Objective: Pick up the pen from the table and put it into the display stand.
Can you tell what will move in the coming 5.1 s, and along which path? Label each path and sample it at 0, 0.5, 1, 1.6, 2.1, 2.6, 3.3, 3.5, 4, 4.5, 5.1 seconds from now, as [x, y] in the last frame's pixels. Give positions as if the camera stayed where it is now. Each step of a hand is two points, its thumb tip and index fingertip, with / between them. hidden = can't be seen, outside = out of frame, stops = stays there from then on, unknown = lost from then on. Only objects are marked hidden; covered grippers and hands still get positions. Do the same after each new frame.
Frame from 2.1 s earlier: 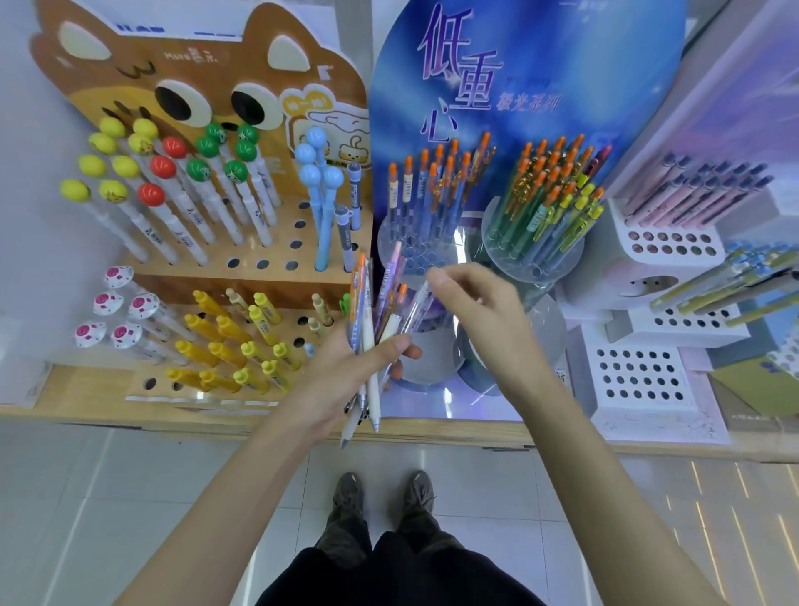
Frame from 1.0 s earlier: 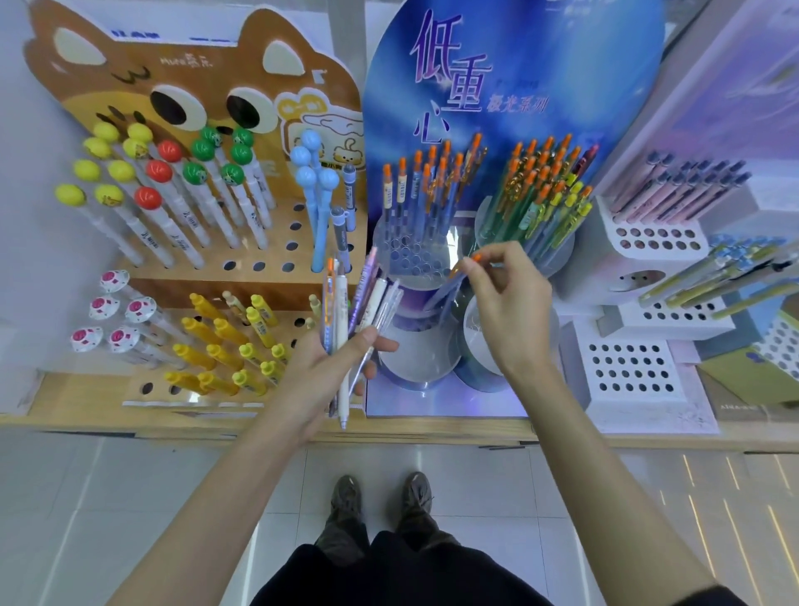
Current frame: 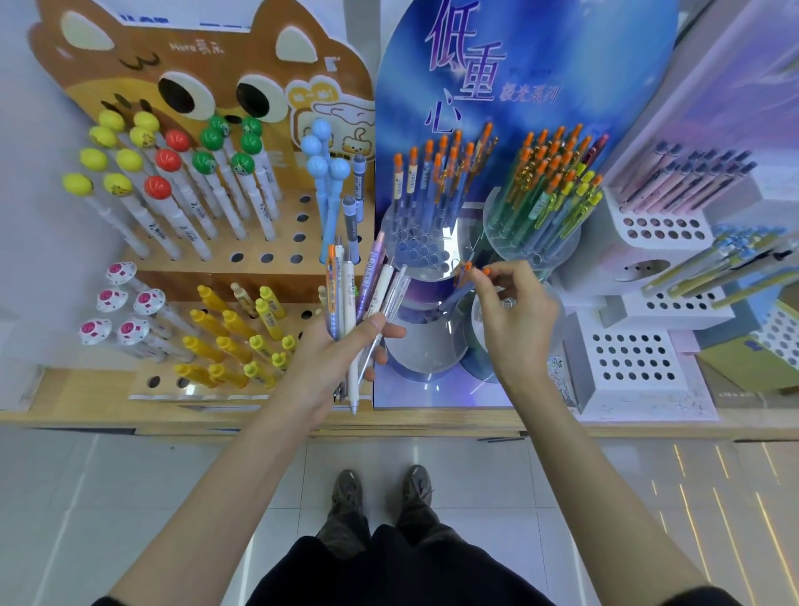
bunch of mostly white pens: [357, 320] [350, 318] [352, 316] [376, 340] [360, 341] [338, 328] [343, 329] [351, 328] [413, 345] [480, 343] [484, 349]
blue pen with orange top: [457, 292] [447, 298] [439, 291] stops
blue pen with orange top: [332, 297] [328, 296] [326, 293] [377, 306] [499, 244] [453, 298] [441, 288] [439, 287] hidden hidden hidden
purple pen with pink top: [371, 277] [367, 276] [373, 274] [381, 291] [388, 305] [355, 284] [362, 284] [371, 286] [471, 291] [596, 266] [565, 279]
clear pen: [388, 312] [384, 311] [387, 311] [388, 326] [389, 338] [365, 322] [371, 322] [381, 324] [443, 351] [506, 332] [508, 333]
left hand: [381, 312]/[381, 290] [378, 310]/[379, 291] [380, 311]/[384, 292] [411, 338]/[414, 331] [386, 343]/[389, 324] [361, 317]/[363, 301] [363, 317]/[371, 299] [374, 320]/[380, 304] [439, 351]/[438, 341] [502, 333]/[495, 324] [502, 336]/[497, 324]
right hand: [476, 269]/[481, 280] [457, 288]/[462, 293] [446, 266]/[459, 277] [362, 285]/[369, 282] [526, 191]/[538, 210] [456, 289]/[452, 279] [435, 287]/[446, 285] [429, 289]/[446, 256] [492, 257]/[478, 263] [624, 252]/[614, 245] [589, 261]/[576, 244]

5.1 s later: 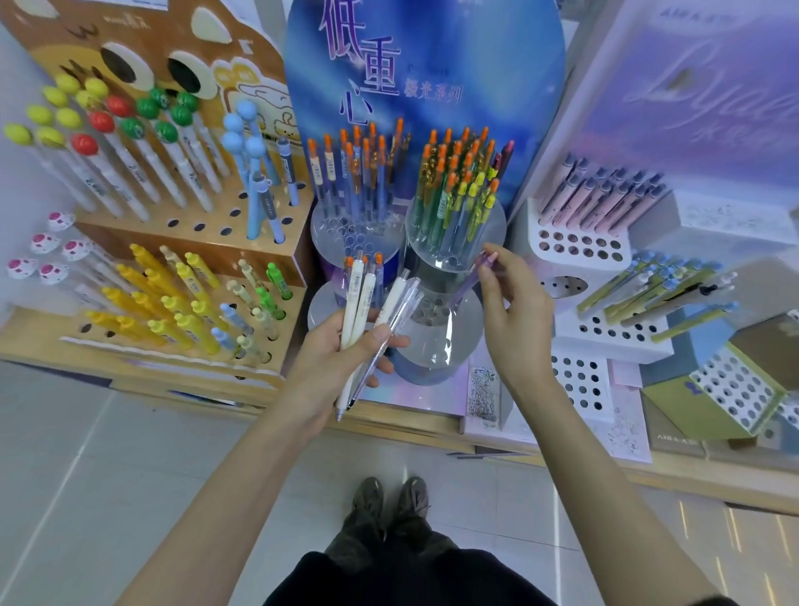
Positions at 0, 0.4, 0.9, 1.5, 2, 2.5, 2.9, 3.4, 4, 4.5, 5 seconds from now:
bunch of mostly white pens: [366, 337] [368, 337] [374, 334] [405, 346] [508, 370] [674, 385] [728, 400] [728, 387] outside outside outside
clear pen: [393, 325] [397, 322] [406, 320] [434, 336] [581, 397] outside outside [740, 339] hidden hidden hidden
left hand: [384, 327]/[387, 316] [388, 324]/[390, 313] [396, 324]/[398, 312] [423, 331]/[435, 325] [528, 362]/[540, 360] [690, 375]/[706, 380] [744, 387]/[753, 390] [744, 375]/[751, 381] outside outside outside
right hand: [488, 266]/[482, 248] [478, 274]/[477, 269] [464, 271]/[466, 268] [457, 318]/[445, 323] [606, 374]/[596, 397] outside outside/[794, 352] [731, 341]/[734, 353] outside outside outside

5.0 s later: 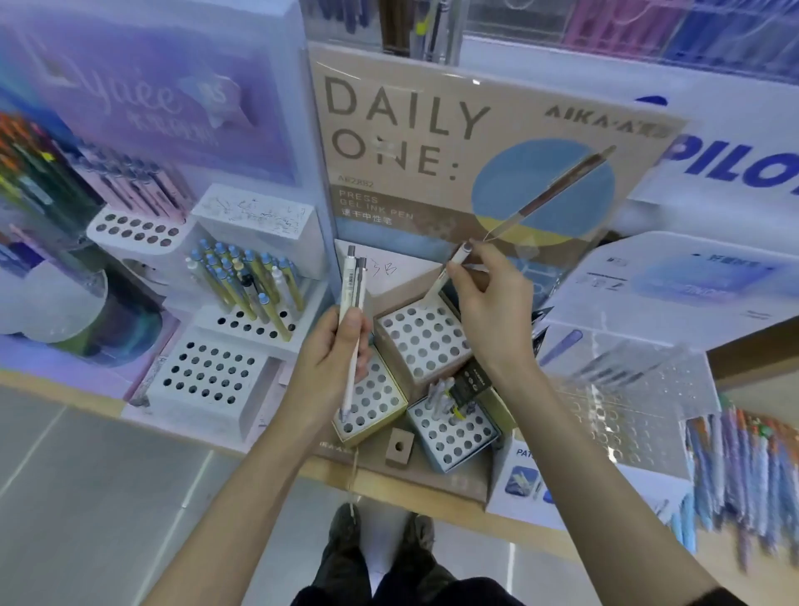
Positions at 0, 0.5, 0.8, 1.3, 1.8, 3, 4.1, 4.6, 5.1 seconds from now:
bunch of mostly white pens: [351, 327] [343, 315] [340, 312] [340, 311] [346, 311] hidden hidden hidden hidden
white pen with grey clicker: [447, 272] [425, 271] [423, 274] [415, 279] [422, 282] [412, 272] stops
white pen with grey clicker: hidden hidden hidden hidden [363, 295] [438, 278] [431, 268] stops
white pen with grey clicker: hidden hidden hidden hidden [348, 288] [348, 299] [362, 307] [432, 275] [416, 284]
left hand: [358, 307]/[371, 331] [346, 296]/[370, 311] [345, 295]/[367, 309] [347, 297]/[370, 310] [352, 298]/[374, 310] [353, 293]/[374, 280] [376, 305]/[364, 301] [383, 342]/[355, 289] [407, 347]/[363, 284]
right hand: [455, 262]/[452, 249] [427, 257]/[433, 256] [425, 264]/[428, 268] [414, 271]/[422, 281] [422, 274]/[431, 290] [447, 256]/[449, 260] [377, 299]/[383, 296] [441, 267]/[439, 260] [417, 283]/[420, 279]

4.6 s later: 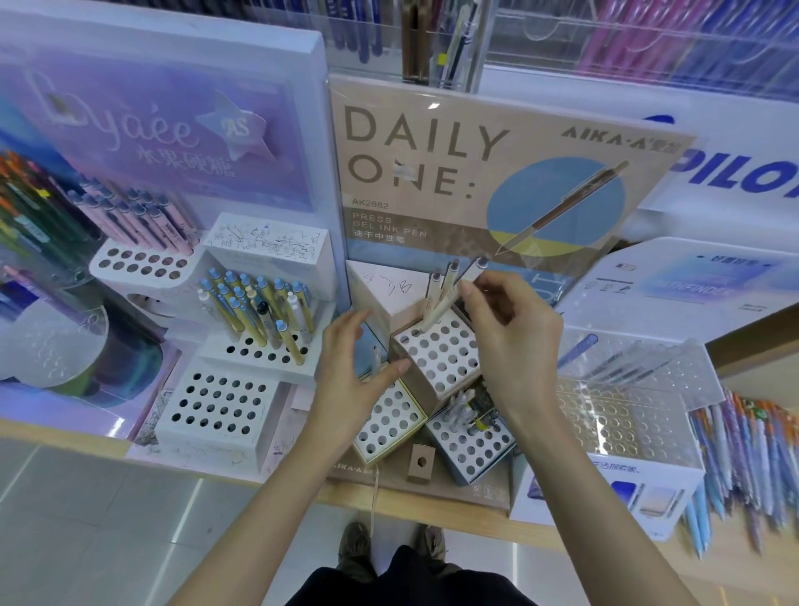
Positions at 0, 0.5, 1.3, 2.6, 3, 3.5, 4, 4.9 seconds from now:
white pen with grey clicker: [454, 291] [434, 300] [450, 283] hidden hidden hidden hidden hidden
left hand: [408, 361]/[373, 309] [427, 362]/[376, 302] [421, 361]/[372, 300] outside [768, 492]/[767, 473] [744, 421]/[653, 415] [736, 420]/[651, 403] [754, 440]/[662, 402]
right hand: [465, 284]/[462, 277] [437, 300]/[438, 295] [420, 305]/[430, 298] outside outside outside [764, 424]/[791, 411] [781, 433]/[767, 420]

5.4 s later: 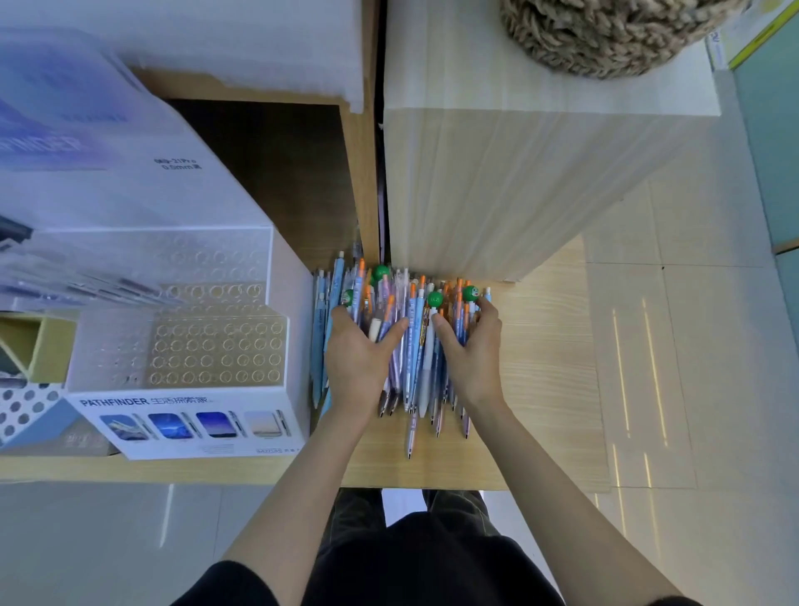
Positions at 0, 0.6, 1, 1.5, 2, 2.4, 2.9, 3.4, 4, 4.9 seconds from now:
bunch of mostly blue orange-topped pens: [362, 331] [360, 343] [362, 340] [384, 341] [386, 332] [350, 294] [367, 298] [361, 307] [366, 339] [183, 363]
blue pen with orange top: hidden hidden hidden hidden hidden hidden hidden hidden [380, 363] [102, 429]
left hand: [403, 315]/[348, 307] [374, 322]/[370, 319] [372, 323]/[360, 332] [405, 312]/[400, 328] [397, 296]/[395, 307] [350, 268]/[336, 265] [382, 273]/[367, 269] [375, 291]/[362, 278] [373, 345]/[364, 313] [67, 400]/[42, 363]
right hand: [434, 314]/[472, 297] [458, 301]/[467, 310] [489, 302]/[489, 317] [486, 299]/[488, 306] [433, 320]/[447, 317] [448, 308]/[450, 300] [460, 307]/[455, 303] [415, 312]/[410, 297] [354, 277]/[368, 265] [59, 361]/[45, 360]

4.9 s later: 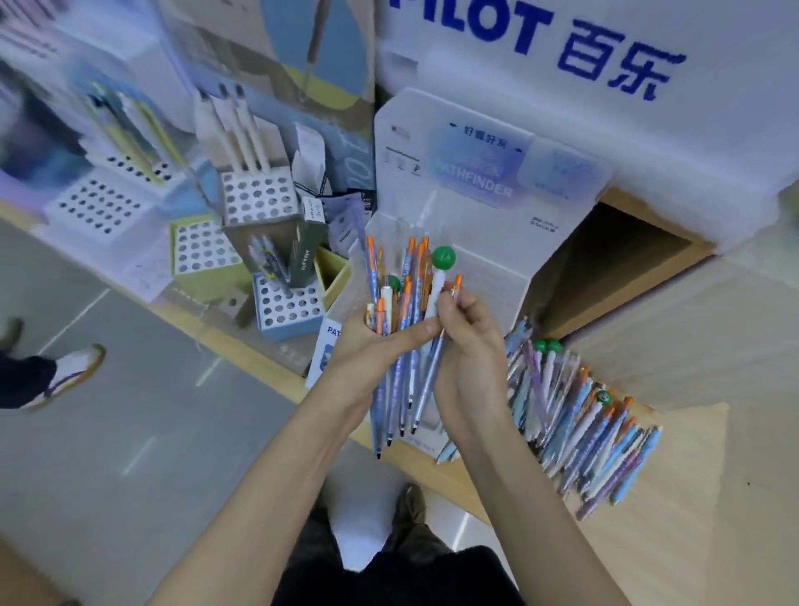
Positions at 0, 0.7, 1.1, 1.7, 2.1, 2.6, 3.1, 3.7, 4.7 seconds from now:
bunch of mostly blue orange-topped pens: [402, 337] [107, 288] [6, 234] outside outside outside outside outside outside
blue pen with orange top: [436, 354] [168, 265] [87, 202] outside outside outside outside outside outside
left hand: [439, 326]/[435, 298] [142, 271]/[141, 246] [42, 219]/[35, 204] outside outside outside outside outside outside
right hand: [437, 301]/[436, 297] [165, 216]/[151, 251] [83, 171]/[77, 192] outside outside outside outside outside outside

